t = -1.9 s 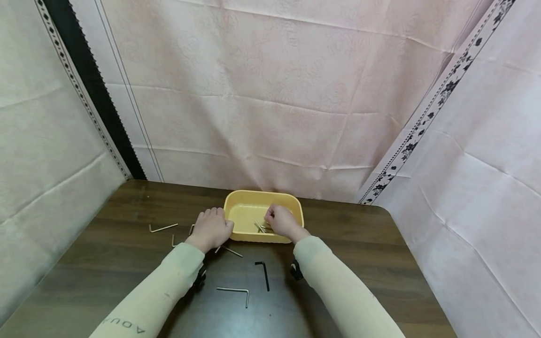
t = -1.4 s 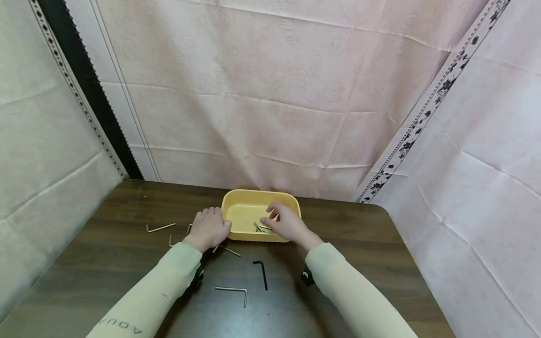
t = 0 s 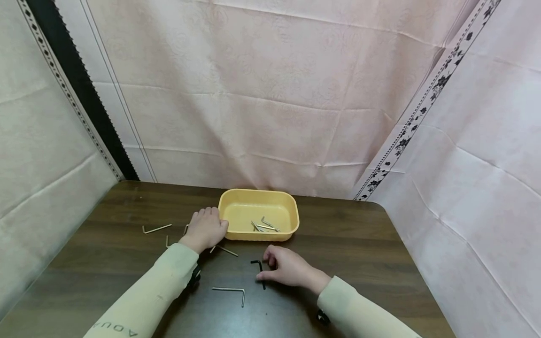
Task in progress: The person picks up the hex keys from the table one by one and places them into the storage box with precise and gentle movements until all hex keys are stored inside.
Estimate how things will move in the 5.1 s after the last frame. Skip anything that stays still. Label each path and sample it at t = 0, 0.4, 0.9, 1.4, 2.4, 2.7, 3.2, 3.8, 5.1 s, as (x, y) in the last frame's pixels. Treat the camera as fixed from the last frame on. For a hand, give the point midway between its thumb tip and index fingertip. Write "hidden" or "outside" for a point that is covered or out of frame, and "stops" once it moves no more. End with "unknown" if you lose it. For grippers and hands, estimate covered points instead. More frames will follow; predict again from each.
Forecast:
black hex key: (260, 269) (262, 269) (257, 265) (259, 265) (262, 214) (258, 213) (257, 215) (256, 217) (259, 223)
right hand: (259, 268) (260, 272) (266, 271) (269, 266) (271, 220) (265, 218) (268, 221) (266, 222) (259, 224)

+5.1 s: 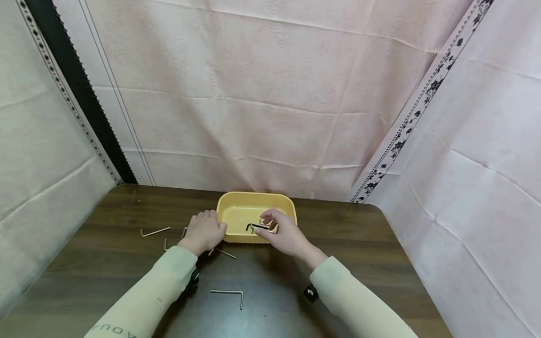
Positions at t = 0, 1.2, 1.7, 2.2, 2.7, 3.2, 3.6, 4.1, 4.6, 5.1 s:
long silver hex key: (231, 292) (231, 292) (229, 293) (234, 295) (236, 293) (254, 266) (265, 243) (265, 221) (263, 214) (263, 215)
right hand: (257, 226) (233, 288) (236, 291) (242, 290) (244, 289) (262, 265) (272, 244) (272, 224) (270, 216) (269, 219)

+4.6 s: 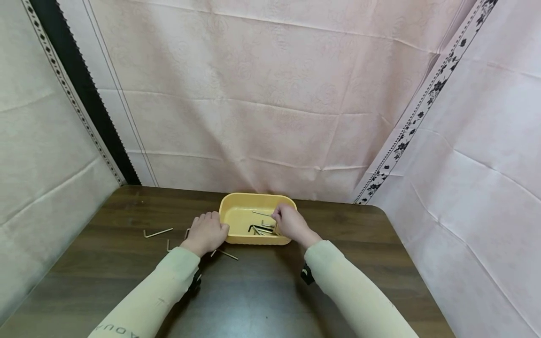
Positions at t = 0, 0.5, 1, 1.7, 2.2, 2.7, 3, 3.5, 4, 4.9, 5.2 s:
left hand: (219, 224) (219, 224) (219, 225) (219, 225) (219, 223) (212, 231) (214, 242) (217, 253) (218, 256) (214, 258) (208, 252)
right hand: (273, 217) (272, 220) (271, 221) (270, 213) (289, 217) (293, 219) (295, 224) stops

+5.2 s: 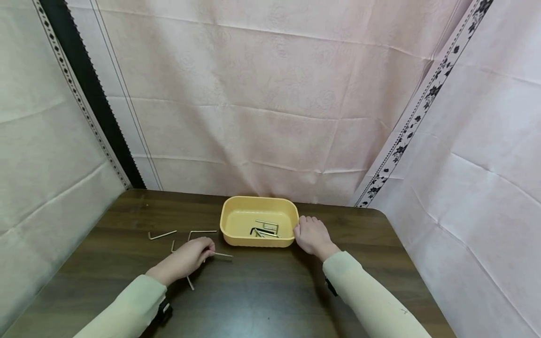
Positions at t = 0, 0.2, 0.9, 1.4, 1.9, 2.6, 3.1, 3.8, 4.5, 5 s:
thin brass-toned hex key: (220, 254) (214, 244) (203, 222) (229, 211) (249, 214) (248, 224) (245, 228) stops
thick silver hex key: (190, 282) (190, 282) (190, 282) (190, 282) (190, 282) (190, 282) (190, 282) (190, 282) (191, 277) (199, 274)
left hand: (212, 253) (207, 245) (194, 223) (221, 211) (242, 212) (243, 219) (235, 225) (200, 262) (194, 276) (191, 273)

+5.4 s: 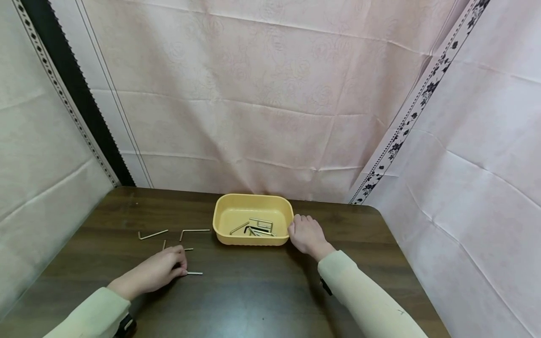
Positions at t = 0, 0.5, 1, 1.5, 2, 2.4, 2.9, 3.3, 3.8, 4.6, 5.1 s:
thick silver hex key: (193, 273) (194, 260) (207, 227) (234, 214) (241, 211) (243, 213) (242, 224) (240, 228) stops
left hand: (183, 272) (183, 261) (199, 232) (224, 220) (233, 216) (235, 218) (234, 224) (235, 225) (227, 224) (183, 249) (177, 252)

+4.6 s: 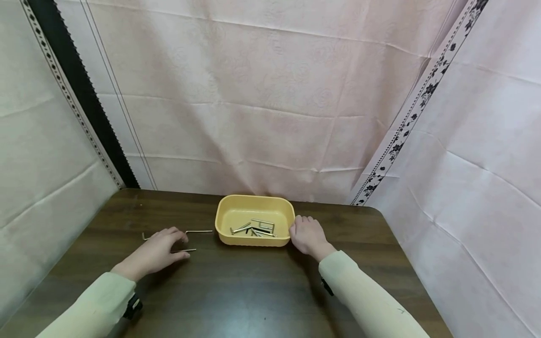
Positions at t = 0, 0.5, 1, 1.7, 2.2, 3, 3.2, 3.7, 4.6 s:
thin brass-toned hex key: (186, 251) (186, 250) (185, 251) (187, 238) (189, 232) (234, 209) (242, 211) (247, 215) (243, 225)
left hand: (186, 249) (181, 252) (178, 252) (181, 241) (184, 236) (228, 212) (237, 214) (243, 216) (241, 216)

